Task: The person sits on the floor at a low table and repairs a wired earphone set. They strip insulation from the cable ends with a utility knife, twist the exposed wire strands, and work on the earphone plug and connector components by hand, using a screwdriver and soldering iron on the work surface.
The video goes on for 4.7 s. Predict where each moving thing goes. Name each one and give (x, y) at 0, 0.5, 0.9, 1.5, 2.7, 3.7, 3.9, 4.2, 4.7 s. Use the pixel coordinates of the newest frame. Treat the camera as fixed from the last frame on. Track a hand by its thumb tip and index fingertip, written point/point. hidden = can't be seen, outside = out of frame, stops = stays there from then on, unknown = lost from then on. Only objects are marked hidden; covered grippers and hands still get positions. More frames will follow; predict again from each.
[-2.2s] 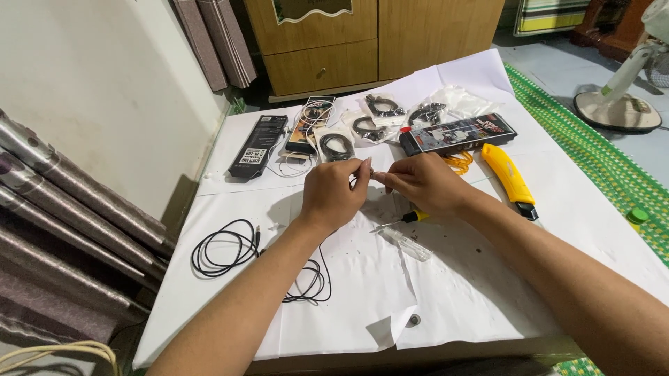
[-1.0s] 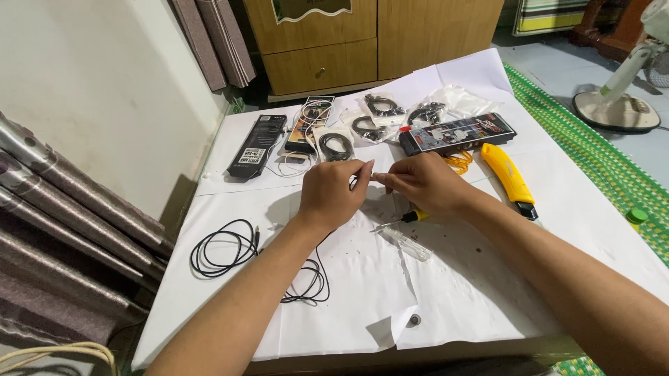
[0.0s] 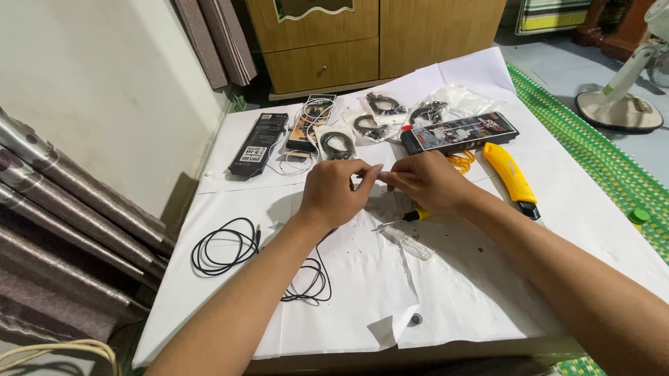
left hand: (377, 169)/(372, 175) (376, 165)/(365, 157) (374, 165)/(372, 162) (373, 167)/(368, 166) (373, 167)/(367, 166) (371, 169)/(365, 169) stops

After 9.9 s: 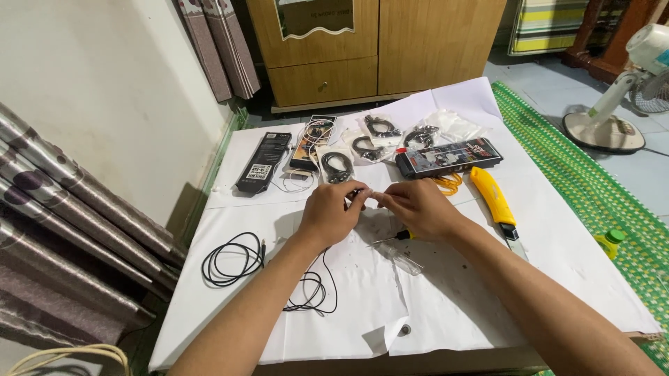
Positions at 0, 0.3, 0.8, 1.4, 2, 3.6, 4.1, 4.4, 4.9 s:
pink tweezer tool: (380, 195) (380, 197) (379, 197) (378, 199) (379, 224) (379, 236) (382, 236) (380, 236) (385, 241)
left hand: (366, 192)/(367, 194) (366, 190)/(368, 195) (365, 190)/(366, 196) (361, 190)/(363, 195) (366, 197)/(368, 202) (372, 206)/(372, 211) (371, 206)/(374, 210) (373, 208)/(374, 210) (374, 225)/(375, 211)
right hand: (381, 199)/(382, 208) (381, 199)/(381, 208) (380, 200)/(379, 209) (381, 201)/(380, 211) (388, 199)/(392, 181) unknown

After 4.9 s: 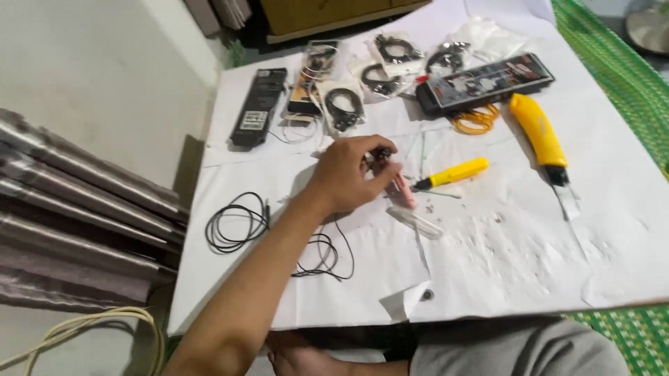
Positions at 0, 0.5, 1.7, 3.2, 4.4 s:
pink tweezer tool: (402, 187) (387, 164) (413, 144) (412, 143) (408, 148)
left hand: (390, 169)/(390, 153) (373, 147)/(382, 137) (367, 152)/(364, 135) (370, 154)/(362, 163) (360, 149)/(362, 148)
right hand: (279, 356)/(264, 325) (388, 188)/(411, 170) (390, 148)/(402, 161) (391, 153)/(401, 160) (391, 156)/(407, 165)

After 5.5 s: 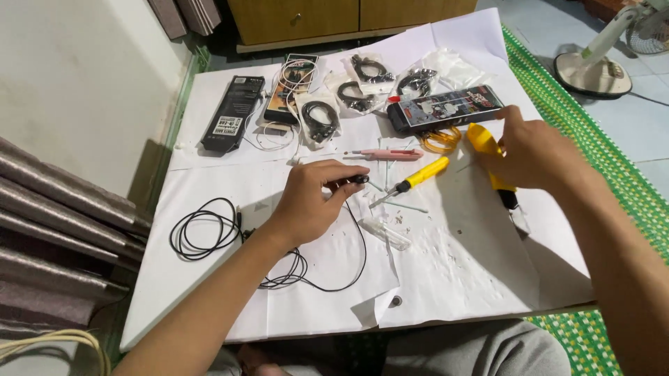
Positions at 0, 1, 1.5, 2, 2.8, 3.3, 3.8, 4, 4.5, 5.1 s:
black wired earphones: (289, 267) (287, 265) (287, 266) (275, 263) (343, 326) (348, 341) outside outside outside outside
yellow utility knife: (494, 164) (402, 167) (415, 135) (467, 196) outside outside outside outside outside outside
left hand: (358, 189)/(369, 172) (350, 179)/(347, 182) (355, 172)/(350, 175) (394, 237)/(395, 235) outside outside outside outside outside outside
right hand: (483, 155)/(505, 118) (412, 187)/(411, 160) (412, 144)/(414, 165) (429, 231)/(441, 217) outside/(589, 375) outside outside/(630, 372) outside outside outside

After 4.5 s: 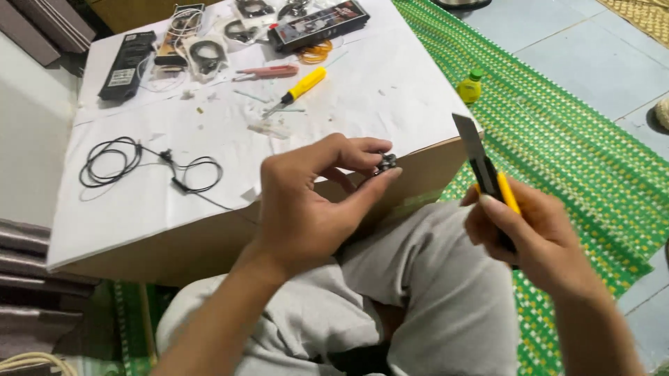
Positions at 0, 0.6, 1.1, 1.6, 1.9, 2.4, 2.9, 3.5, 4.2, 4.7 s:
black wired earphones: (199, 175) (124, 227) (133, 216) (208, 173) (196, 154) (193, 143) (191, 148) (183, 161) (182, 171) (170, 155)
yellow utility knife: (493, 188) (541, 163) (524, 268) (433, 258) (420, 243) (434, 226) (431, 226) (454, 190) (486, 102) (515, 91)
left hand: (387, 182)/(370, 180) (302, 285)/(284, 275) (314, 264)/(282, 208) (336, 220)/(339, 149) (346, 194)/(354, 127) (328, 167)/(332, 108) (326, 170)/(336, 116) (336, 157)/(344, 143) (327, 143)/(339, 143) (319, 139)/(334, 139)
right hand: (490, 203)/(468, 199) (519, 180)/(511, 174) (510, 289)/(499, 300) (426, 278)/(420, 262) (416, 261)/(408, 239) (435, 243)/(426, 212) (432, 239)/(422, 220) (455, 198)/(438, 226) (445, 131)/(476, 127) (454, 187)/(459, 182)

